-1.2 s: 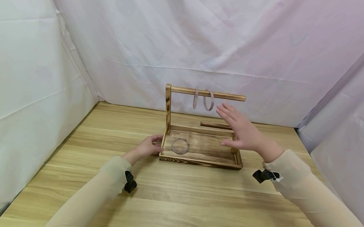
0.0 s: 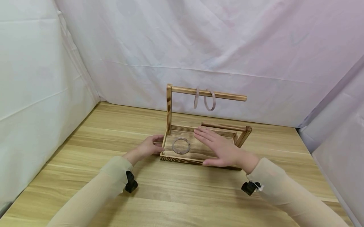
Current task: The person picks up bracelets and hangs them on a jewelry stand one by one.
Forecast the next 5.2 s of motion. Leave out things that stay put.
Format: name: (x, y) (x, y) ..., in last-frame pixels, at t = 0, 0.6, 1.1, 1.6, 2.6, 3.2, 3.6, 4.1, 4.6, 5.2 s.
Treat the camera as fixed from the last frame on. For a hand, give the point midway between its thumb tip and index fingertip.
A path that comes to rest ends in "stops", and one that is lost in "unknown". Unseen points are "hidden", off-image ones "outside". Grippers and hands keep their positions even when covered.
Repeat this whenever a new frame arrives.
right hand: (199, 149) (191, 147) (184, 145) (180, 145) (175, 147) (174, 147) (175, 146) (177, 145) (180, 144) (183, 146)

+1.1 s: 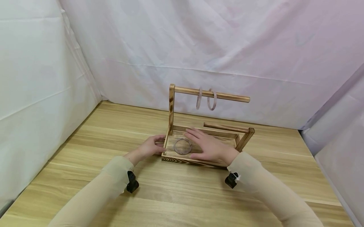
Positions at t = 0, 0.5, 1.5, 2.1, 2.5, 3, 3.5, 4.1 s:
right hand: (186, 145) (182, 146) (177, 147) (176, 147) (176, 147) (179, 146) (182, 145) (185, 147)

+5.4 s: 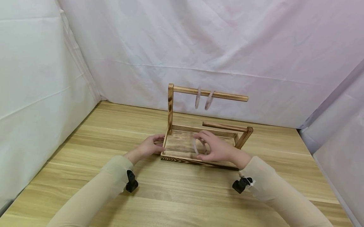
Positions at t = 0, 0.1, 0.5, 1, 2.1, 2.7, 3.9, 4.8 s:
pale lavender translucent bangle: (198, 147) (200, 147) (202, 145) (206, 143) (218, 133) (228, 127) (245, 119) (251, 110)
right hand: (195, 147) (196, 147) (199, 146) (204, 144) (218, 133) (228, 124) (246, 115) (253, 107)

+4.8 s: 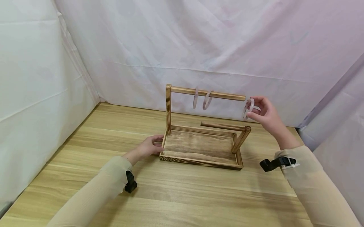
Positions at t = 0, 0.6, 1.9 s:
pale lavender translucent bangle: (248, 109) (247, 105) (242, 98)
right hand: (250, 106) (248, 102) (243, 94)

